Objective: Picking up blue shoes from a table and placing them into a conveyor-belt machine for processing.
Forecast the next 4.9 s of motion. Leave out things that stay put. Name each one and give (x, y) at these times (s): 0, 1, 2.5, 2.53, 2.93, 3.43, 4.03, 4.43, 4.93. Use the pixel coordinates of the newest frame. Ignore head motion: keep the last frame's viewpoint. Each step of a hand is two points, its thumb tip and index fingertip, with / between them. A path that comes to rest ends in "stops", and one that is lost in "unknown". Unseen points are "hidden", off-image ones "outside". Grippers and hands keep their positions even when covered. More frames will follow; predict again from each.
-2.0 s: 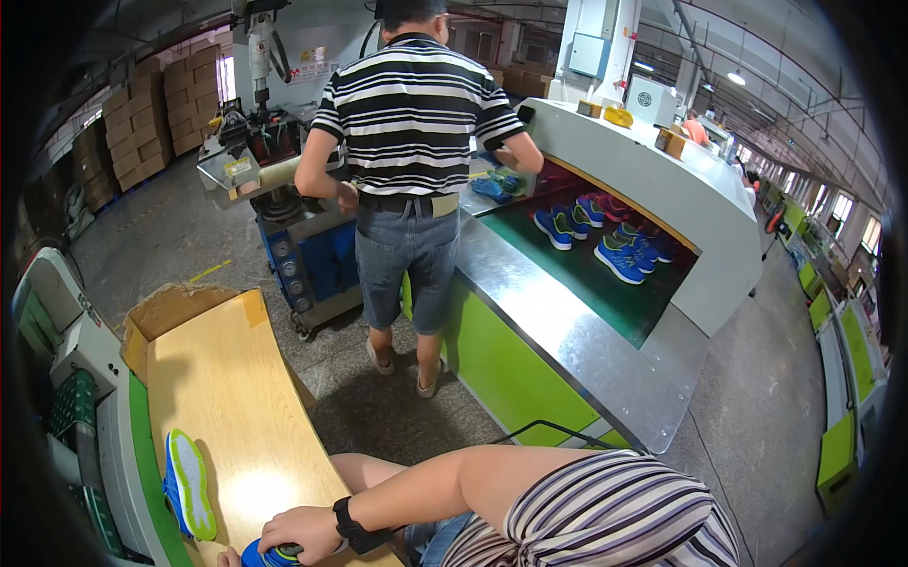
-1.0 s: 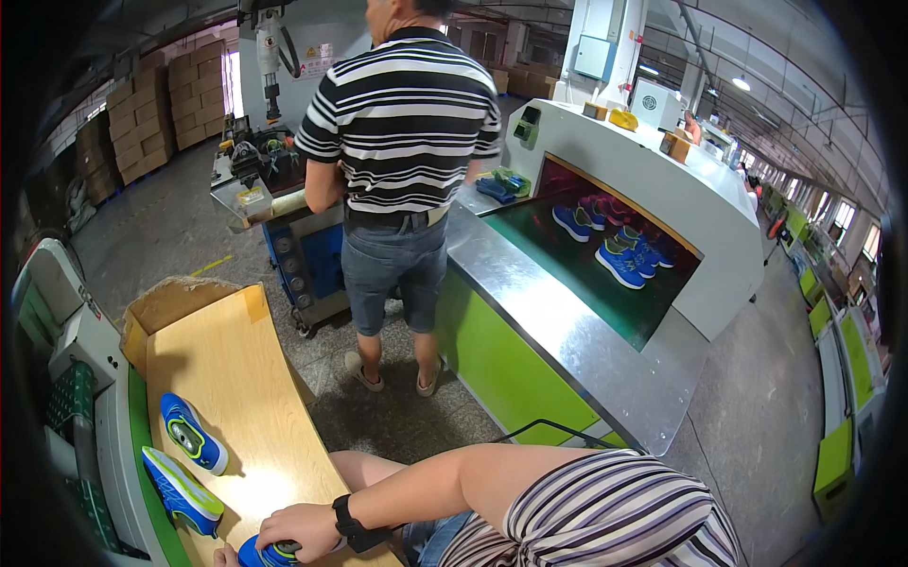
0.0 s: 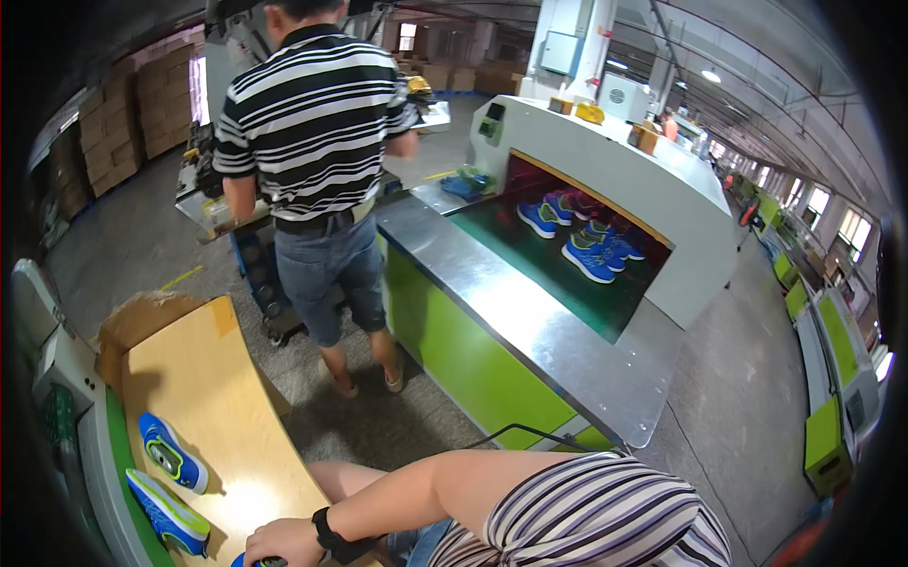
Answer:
blue sneaker with lime trim: (255, 561) outside hidden hidden hidden hidden hidden hidden hidden
blue sneaker with lime trim: (172, 454) (168, 474) hidden hidden hidden hidden hidden hidden hidden
blue sneaker with lime trim: (167, 512) (167, 512) (167, 512) (167, 512) (167, 512) (172, 495) (217, 522) (227, 531) (219, 549)
blue sneaker with lime trim: hidden hidden (132, 477) (132, 477) (132, 477) (167, 480) (208, 501) (220, 502) (221, 502)
right hand: outside/(253, 566) (194, 474)/(179, 427) (104, 426)/(105, 412) (78, 405)/(79, 392) (69, 427)/(45, 385) (205, 480)/(189, 431) (276, 528)/(245, 474) (285, 524)/(252, 474) (285, 523)/(252, 475)

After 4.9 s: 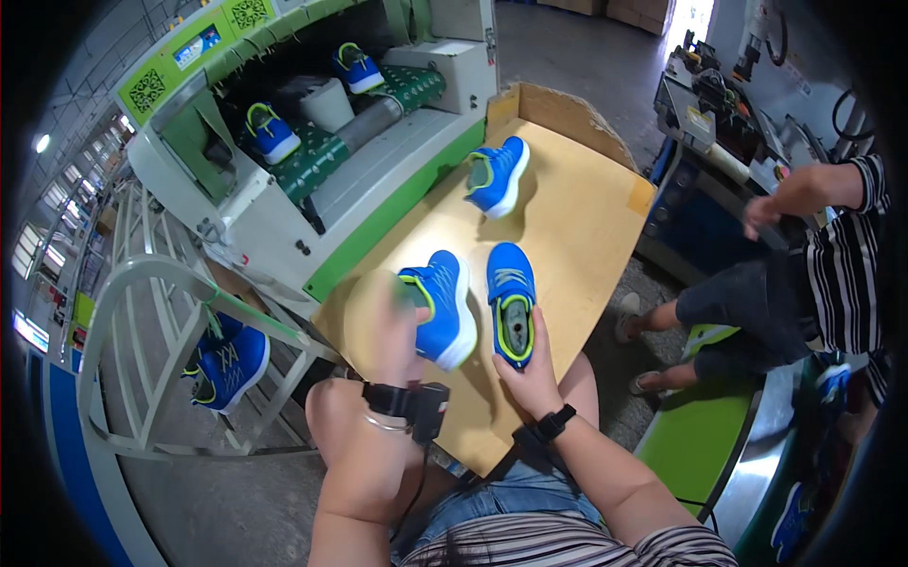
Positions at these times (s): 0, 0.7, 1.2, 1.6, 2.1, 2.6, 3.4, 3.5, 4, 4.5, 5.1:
blue sneaker with lime trim: (437, 306) (317, 150) (311, 147) (288, 120) stops
blue sneaker with lime trim: (511, 301) (508, 211) (378, 67) (372, 60) stops
blue sneaker with lime trim: (497, 176) (497, 176) (497, 176) (511, 176) (463, 222) (402, 326) (417, 330) (419, 331) (412, 337) stops
blue sneaker with lime trim: hidden (756, 82) (756, 82) (756, 82) (756, 82) (756, 82) (756, 82) (756, 82) (502, 151) (520, 184) (439, 289)
left hand: (424, 312)/(396, 279) (321, 134)/(277, 114) (313, 136)/(272, 114) (357, 152)/(303, 124) (430, 324)/(401, 294) (446, 353)/(383, 327) (440, 363)/(386, 329) (438, 362)/(386, 330) (438, 370)/(382, 340) (444, 371)/(385, 334) (429, 364)/(377, 324)
right hand: (501, 355)/(538, 307) (552, 257)/(568, 225) (400, 78)/(432, 46) (487, 224)/(533, 188) (472, 260)/(493, 220) (438, 403)/(446, 344) (457, 196)/(464, 162) (463, 194)/(474, 162) (450, 180)/(467, 153) (491, 174)/(543, 160) (466, 332)/(468, 289)

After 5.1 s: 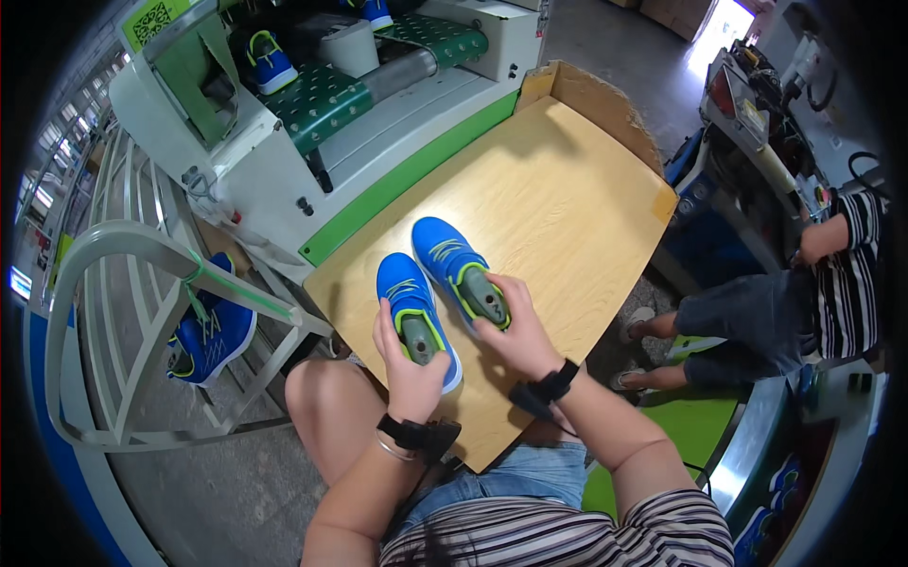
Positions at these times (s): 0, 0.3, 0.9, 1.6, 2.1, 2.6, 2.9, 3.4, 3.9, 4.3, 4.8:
blue sneaker with lime trim: (414, 318) (402, 282) (325, 76) (269, 65) stops
blue sneaker with lime trim: (460, 271) (484, 249) (431, 16) (384, 8) stops
blue sneaker with lime trim: hidden hidden (655, 156) (655, 156) (512, 132) (503, 174) (498, 239) (438, 269) (432, 270) stops
left hand: (437, 352)/(382, 302) (387, 305)/(352, 246) (329, 54)/(275, 57) (444, 327)/(406, 280) (459, 333)/(411, 279) (464, 331)/(415, 278) (447, 286)/(404, 259) (436, 284)/(422, 260) (435, 294)/(419, 263) stops
right hand: (480, 320)/(487, 273) (512, 267)/(523, 243) (450, 39)/outside (465, 368)/(453, 323) (462, 140)/(477, 118) (498, 219)/(498, 206) (492, 302)/(487, 289) (440, 292)/(470, 252) (446, 300)/(474, 253) stops

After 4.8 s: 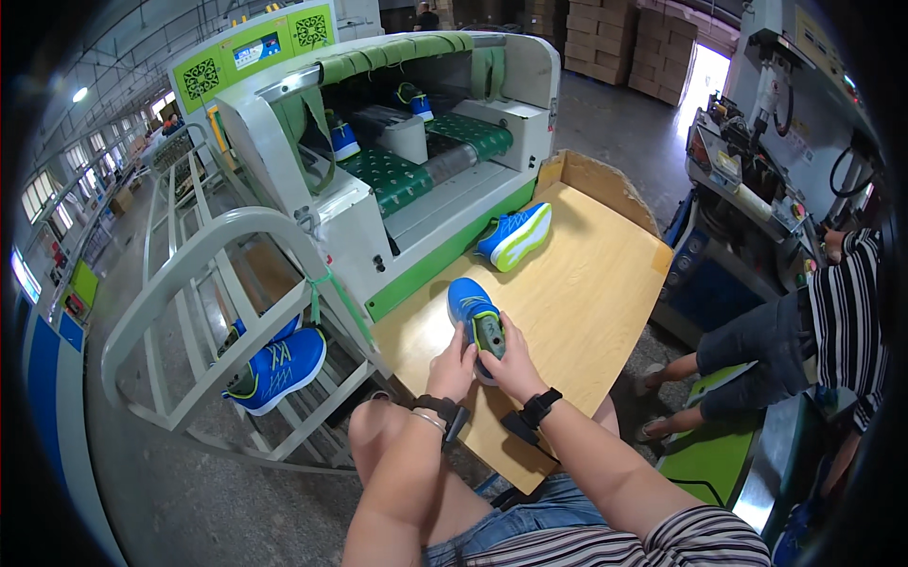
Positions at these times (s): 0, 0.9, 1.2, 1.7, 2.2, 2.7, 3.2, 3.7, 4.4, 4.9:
blue sneaker with lime trim: (477, 323) (474, 324) (481, 329) (481, 327) (478, 329) (489, 324) (489, 324) (517, 278) (430, 114) (430, 114)
blue sneaker with lime trim: (515, 235) (515, 235) (515, 235) (531, 236) (547, 262) (538, 336) (508, 227) (394, 150) (352, 152) (352, 152)
blue sneaker with lime trim: hidden hidden hidden hidden (529, 245) (529, 245) (529, 245) (529, 245) (529, 245) (517, 294)
left hand: (473, 348)/(459, 326) (472, 349)/(458, 328) (482, 347)/(465, 325) (481, 349)/(465, 325) (476, 349)/(461, 323) (581, 385)/(536, 340) (496, 234)/(446, 202) (434, 163)/(372, 159) (491, 340)/(470, 308) (490, 330)/(468, 314)
right hand: (483, 353)/(506, 314) (480, 354)/(502, 314) (516, 281)/(517, 266) (525, 285)/(539, 261) (550, 268)/(569, 251) (555, 415)/(573, 369) (501, 366)/(522, 323) (545, 291)/(549, 271) (486, 213)/(492, 190) (513, 349)/(517, 339)

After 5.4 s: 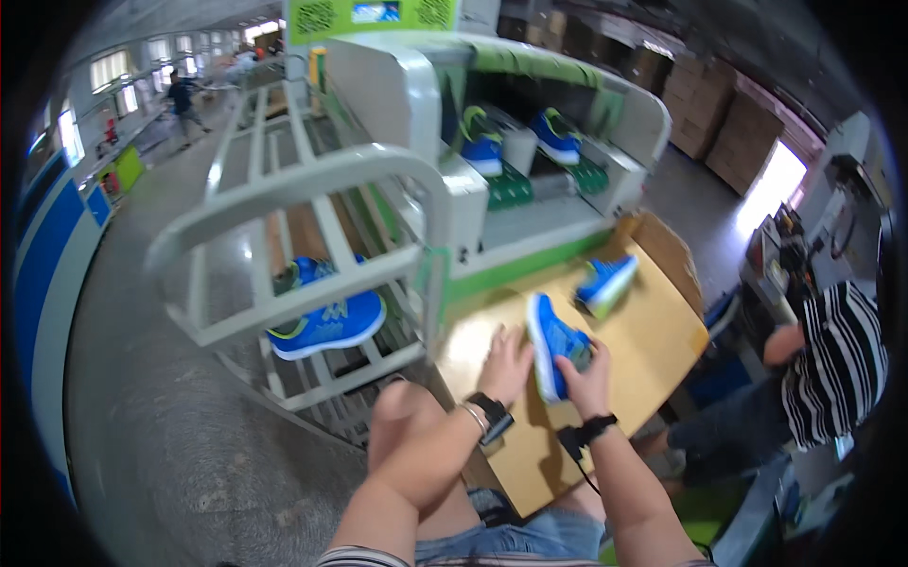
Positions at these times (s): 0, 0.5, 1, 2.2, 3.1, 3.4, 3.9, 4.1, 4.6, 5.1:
blue sneaker with lime trim: (558, 347) (513, 342) (509, 342) (518, 155) (483, 137) stops
blue sneaker with lime trim: (606, 285) (606, 285) (607, 288) (553, 129) stops
left hand: (526, 347)/(509, 329) (546, 370)/(515, 325) (550, 386)/(521, 332) (537, 160)/(494, 132) (533, 410)/(530, 389) (532, 411)/(527, 388) (529, 412)/(524, 389) (525, 402)/(515, 379) (520, 413)/(519, 378) (528, 415)/(528, 378)
right hand: (557, 361)/(583, 339) (559, 337)/(557, 326) (597, 325)/(621, 316) (578, 203)/(603, 180) (496, 434)/(496, 400) (498, 433)/(495, 398) (485, 434)/(493, 395) (503, 431)/(507, 390) (616, 303)/(635, 271) (651, 296)/(658, 292)

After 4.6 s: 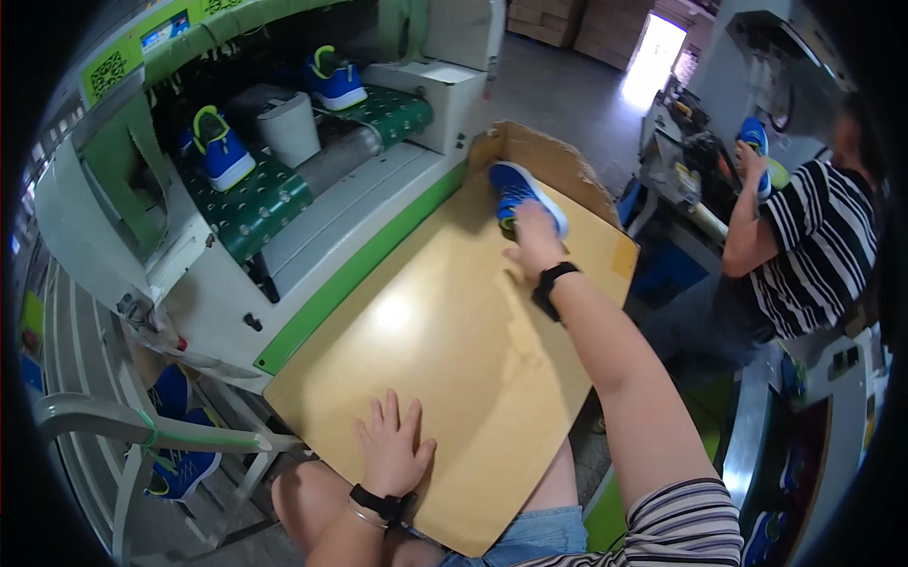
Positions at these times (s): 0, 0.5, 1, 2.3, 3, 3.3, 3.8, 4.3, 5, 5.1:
blue sneaker with lime trim: (525, 201) (543, 213) (452, 382) (439, 436) (434, 437) (434, 440) stops
blue sneaker with lime trim: (753, 153) (753, 153) (753, 153) (753, 153) (550, 281) (563, 288) (516, 334) stops
left hand: (431, 445)/(414, 405) (443, 443)/(425, 401) (456, 410)/(421, 370) (444, 421)/(428, 387) (467, 415)/(445, 377) stops
right hand: (509, 252)/(521, 205) (553, 226)/(560, 217) (496, 403)/(506, 364) (478, 447)/(483, 414) (539, 344)/(557, 310) (552, 309)/(576, 276) (519, 409)/(518, 353) (517, 402)/(521, 353) (516, 402)/(523, 354) unknown

